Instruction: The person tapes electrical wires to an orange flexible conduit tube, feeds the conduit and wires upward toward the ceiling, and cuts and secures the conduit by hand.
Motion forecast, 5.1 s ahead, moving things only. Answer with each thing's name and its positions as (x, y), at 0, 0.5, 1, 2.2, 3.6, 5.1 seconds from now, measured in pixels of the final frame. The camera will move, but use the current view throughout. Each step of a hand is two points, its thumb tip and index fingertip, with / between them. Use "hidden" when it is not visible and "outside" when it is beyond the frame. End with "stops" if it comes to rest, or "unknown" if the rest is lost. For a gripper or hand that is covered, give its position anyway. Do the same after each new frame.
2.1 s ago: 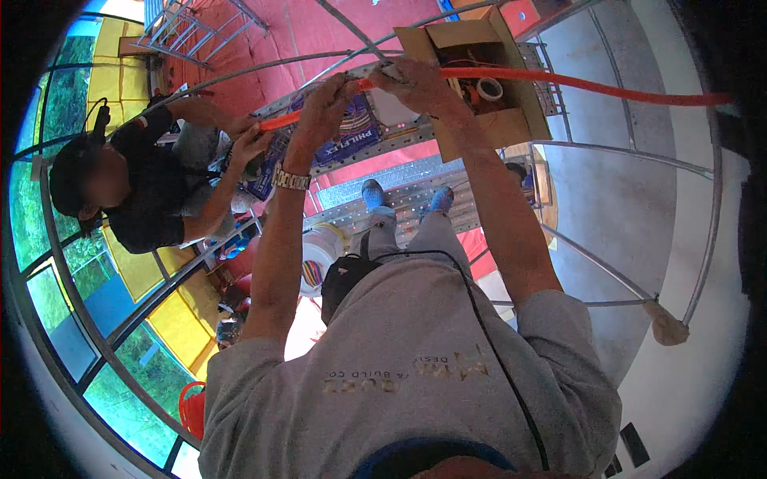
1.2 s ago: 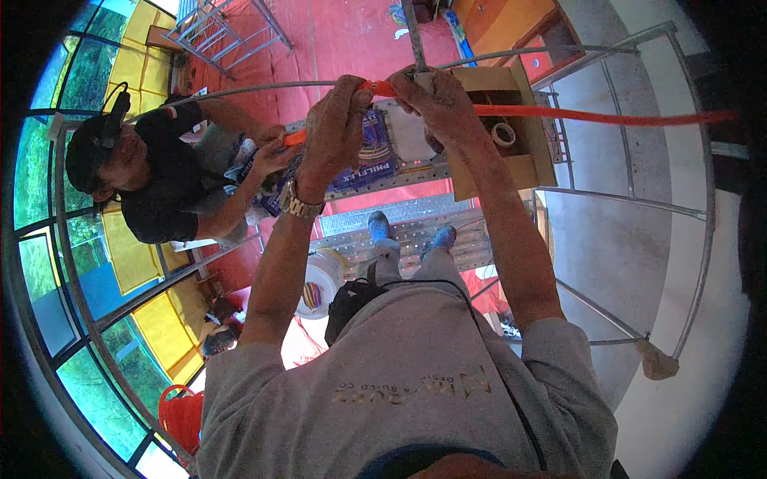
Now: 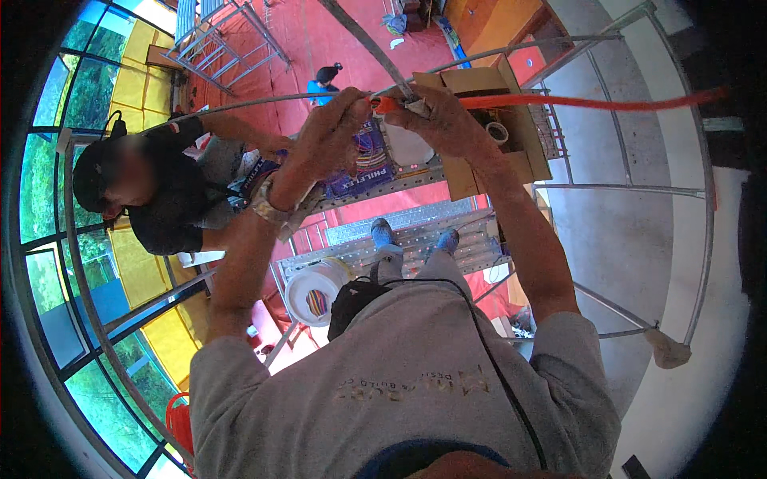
long orange flexible conduit: (575, 103) (587, 94) (592, 126) (590, 118) (587, 164) (606, 166)
short orange conduit piece: (330, 149) (346, 156) (357, 167) (371, 176) (341, 153) (252, 167)
metal hacksaw blade: (370, 44) (357, 63) (397, 56) (390, 106) (418, 93) (467, 103)
left hand: (364, 101)/(364, 100) (373, 113)/(374, 149) (396, 125)/(402, 142) (414, 166)/(417, 178) (409, 158)/(408, 147) (364, 203)/(364, 189)
right hand: (387, 115)/(388, 98) (404, 134)/(401, 108) (425, 132)/(420, 119) (440, 174)/(435, 157) (435, 147)/(438, 159) (474, 153)/(477, 142)

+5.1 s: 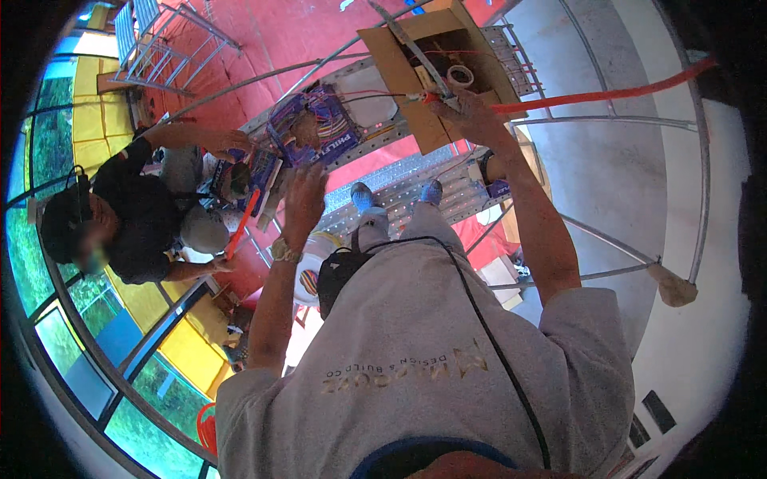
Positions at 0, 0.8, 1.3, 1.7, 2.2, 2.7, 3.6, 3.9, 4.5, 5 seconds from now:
long orange flexible conduit: (587, 97) (567, 76) (572, 58) (590, 83) (593, 70) (565, 34) (654, 57) (671, 87) (686, 83) (699, 99)
metal hacksaw blade: (413, 49) (361, 97) (383, 101) (406, 114) (460, 71) (500, 117) hidden hidden hidden hidden
bundle of electrical wires: (381, 95) (368, 126) (386, 140) (422, 136) (426, 140) (388, 101) hidden hidden (465, 155) (471, 152)
left hand: (325, 178)/(322, 164) (368, 128)/(362, 129) (375, 150)/(374, 166) (435, 125)/(430, 127) (444, 90)/(461, 116) (419, 68)/(417, 77) (420, 140)/(412, 144) (437, 151)/(421, 154) (485, 152)/(473, 165) (481, 154)/(479, 158)
right hand: (432, 102)/(434, 88) (403, 125)/(394, 107) (428, 134)/(417, 112) (448, 135)/(437, 114) (472, 118)/(471, 96) (496, 156)/(501, 149) (542, 92)/(524, 81) (550, 110)/(536, 101) (541, 115)/(539, 107) (539, 111)/(536, 108)

